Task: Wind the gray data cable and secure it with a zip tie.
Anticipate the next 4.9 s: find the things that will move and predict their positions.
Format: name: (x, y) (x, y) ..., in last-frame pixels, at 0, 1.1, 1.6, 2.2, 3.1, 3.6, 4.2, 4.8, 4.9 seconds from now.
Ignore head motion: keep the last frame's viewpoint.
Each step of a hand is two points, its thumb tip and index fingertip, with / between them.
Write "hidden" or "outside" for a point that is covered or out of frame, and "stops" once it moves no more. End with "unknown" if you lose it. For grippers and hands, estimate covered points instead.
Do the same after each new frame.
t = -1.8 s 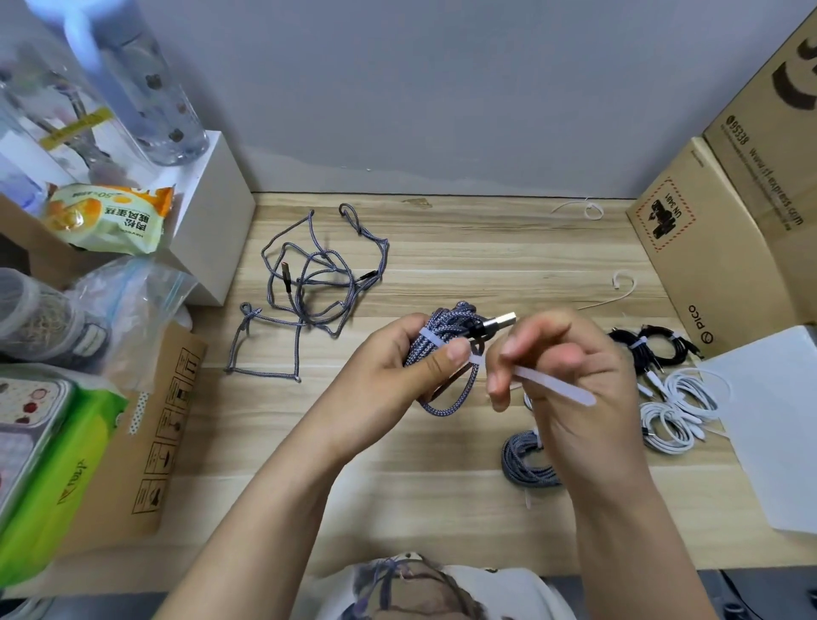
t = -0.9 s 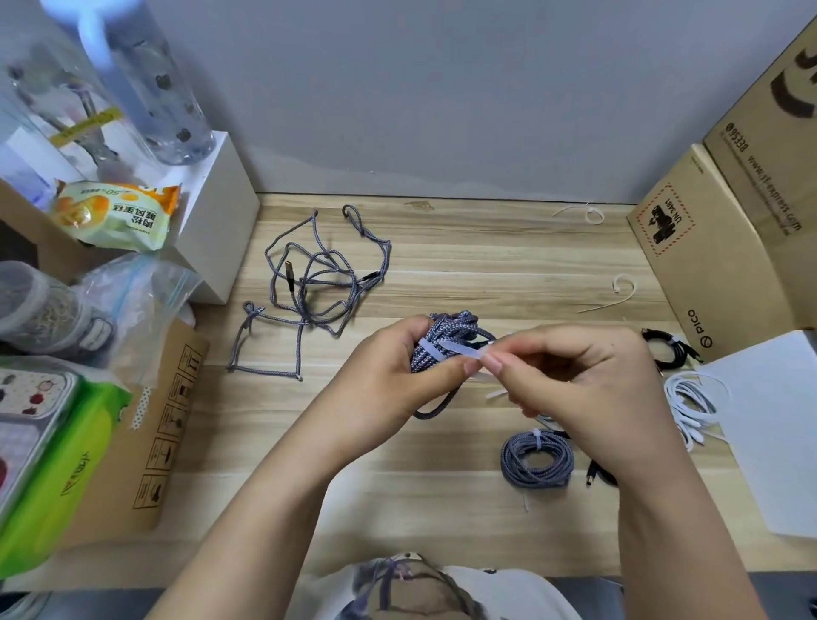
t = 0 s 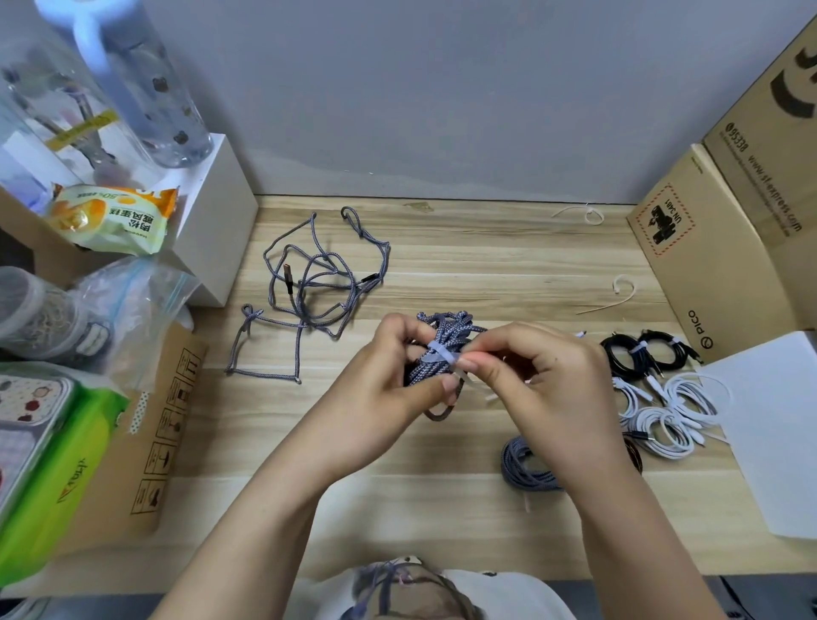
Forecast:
gray braided cable coil with strap: (442, 352) (449, 414) (456, 356) (475, 366) stops
long kinked gray braided cable: (315, 289) (315, 289) (315, 289) (315, 289) (320, 281) (319, 305) (368, 349) (366, 308) (364, 319)
left hand: (466, 379)/(439, 348) (462, 417)/(453, 410) (453, 359)/(451, 361) (475, 368)/(449, 364) (315, 287)/(310, 295) (298, 197)/(302, 200) (374, 347)/(377, 334) (276, 289)/(282, 287) (298, 301)/(300, 299)
right hand: (461, 348)/(459, 355) (425, 379)/(426, 339) (458, 351)/(468, 337) (480, 351)/(497, 336) (352, 338)/(351, 317) (338, 300)/(326, 296) (381, 236)/(374, 260) (472, 233)/(456, 247) (462, 238)/(449, 252)

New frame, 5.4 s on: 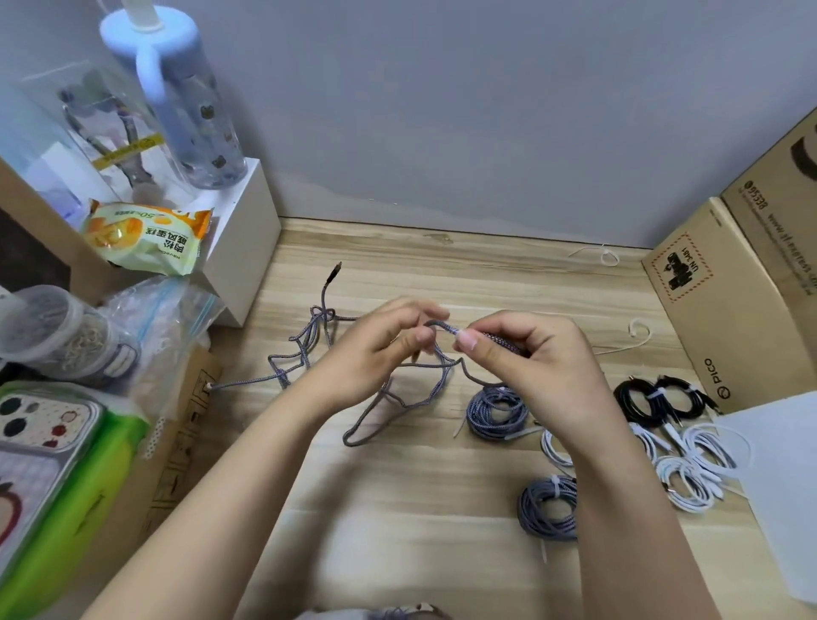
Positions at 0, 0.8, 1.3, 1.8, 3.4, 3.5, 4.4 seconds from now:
long kinked gray braided cable: (396, 371) (427, 421) (384, 454) (411, 484) (409, 454) (415, 457) (398, 438)
left hand: (440, 330)/(447, 336) (423, 243)/(448, 272) (377, 308)/(408, 266) (438, 418)/(471, 470) unknown
right hand: (450, 332)/(451, 339) (422, 325)/(411, 366) (401, 432)/(390, 459) (407, 402)/(442, 407) (428, 368)/(437, 421) (426, 363)/(421, 421) (437, 472)/(416, 451)

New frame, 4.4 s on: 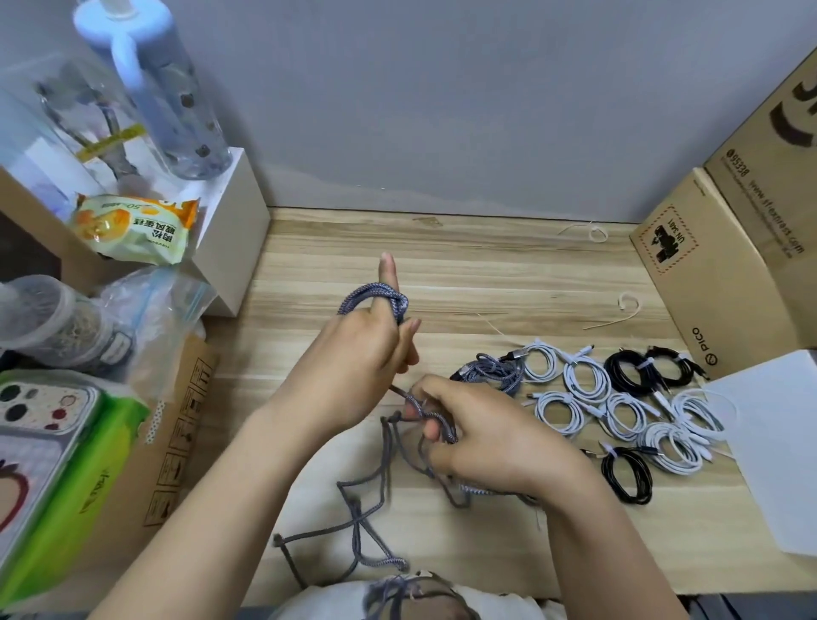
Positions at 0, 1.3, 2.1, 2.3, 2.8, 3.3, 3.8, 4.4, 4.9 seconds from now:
long kinked gray braided cable: (389, 409) (402, 369) (401, 356) (418, 356) (400, 381) (398, 379) (387, 391) (417, 400) (371, 361)
left hand: (421, 316)/(407, 288) (342, 248)/(369, 249) (386, 253)/(410, 263) (418, 280)/(439, 297) (436, 378)/(442, 366) (434, 296)/(435, 355) (398, 344)/(410, 316) (419, 327)/(426, 299) (389, 302)/(392, 312)
right hand: (428, 439)/(407, 419) (404, 380)/(432, 405) (457, 328)/(448, 326) (515, 302)/(492, 316) (444, 319)/(441, 327) (442, 333)/(439, 342) (459, 327)/(467, 332) (394, 398)/(387, 393) (372, 363)/(381, 327)

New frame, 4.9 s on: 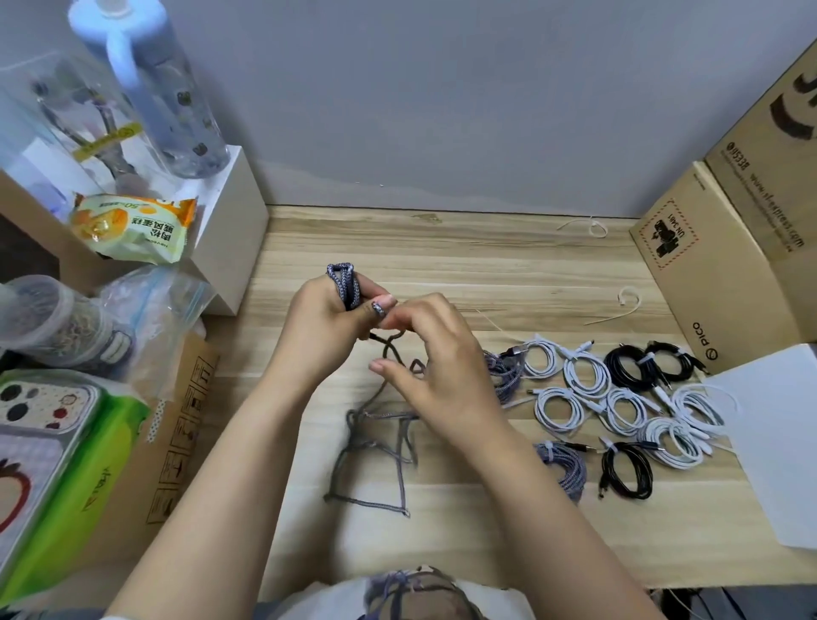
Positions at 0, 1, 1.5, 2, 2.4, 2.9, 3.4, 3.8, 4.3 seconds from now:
long kinked gray braided cable: (370, 358) (382, 335) (387, 347) (394, 358) (406, 380) (393, 358) (410, 359) (345, 311) (353, 365)
left hand: (387, 299)/(390, 309) (292, 259)/(301, 270) (359, 280)/(360, 301) (358, 313)/(351, 343) (429, 355)/(405, 397) (357, 256)/(363, 292) (358, 333)/(300, 354) unknown
right hand: (371, 360)/(380, 324) (451, 371)/(454, 327) (405, 356)/(405, 316) (485, 285)/(480, 289) (436, 309)/(439, 310) (379, 369)/(370, 398) (516, 274)/(531, 333) (441, 334)/(453, 362) (399, 378)/(447, 426)

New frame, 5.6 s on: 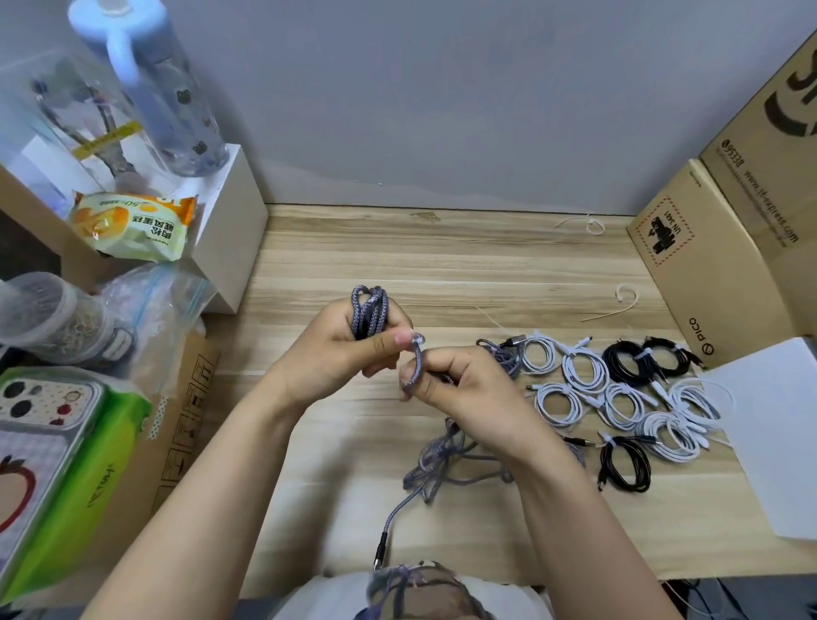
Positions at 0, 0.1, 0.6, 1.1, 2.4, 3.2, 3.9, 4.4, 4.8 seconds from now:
long kinked gray braided cable: (386, 335) (376, 329) (417, 385) (392, 336) (403, 336) (390, 341) (358, 317) (322, 313) (397, 362)
left hand: (413, 331)/(408, 345) (412, 322)/(397, 336) (432, 415)/(404, 430) (368, 237)/(380, 246) (426, 355)/(429, 347) (424, 348)/(405, 356) (323, 257)/(295, 332) (301, 222)/(330, 240) (428, 379)/(411, 403)
right hand: (392, 368)/(400, 401) (404, 347)/(421, 401) (463, 297)/(489, 356) (383, 357)/(381, 376) (464, 317)/(480, 329) (423, 350)/(434, 383) (415, 344)/(420, 405) (392, 404)/(418, 432) (433, 368)/(445, 352)

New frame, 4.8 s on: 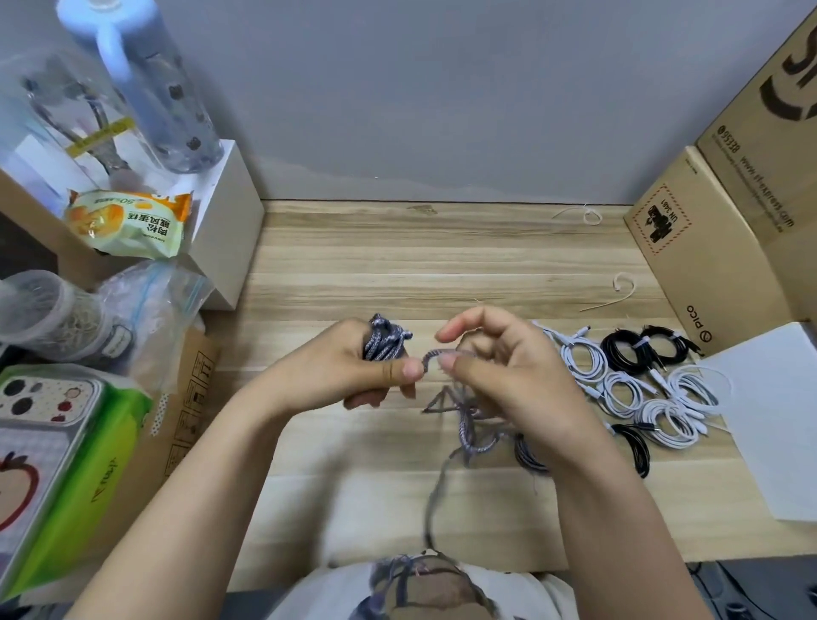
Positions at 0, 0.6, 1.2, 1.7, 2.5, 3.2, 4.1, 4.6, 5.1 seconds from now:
long kinked gray braided cable: (396, 352) (411, 371) (364, 297) (356, 300) (344, 289) (423, 332) (356, 285) (371, 307) (338, 273)
left hand: (427, 368)/(410, 393) (432, 402)/(392, 427) (320, 197)/(358, 195) (388, 277)/(398, 306) (312, 199)/(328, 208) (465, 359)/(458, 379) (402, 280)/(382, 291) (409, 330)/(405, 322) (378, 307)/(396, 296)
right hand: (431, 358)/(443, 341) (475, 318)/(484, 300) (384, 370)/(385, 381) (400, 371)/(409, 404) (403, 375)/(423, 394) (424, 390)/(426, 374) (458, 313)/(481, 305) (491, 292)/(489, 312) (468, 321)/(472, 325)

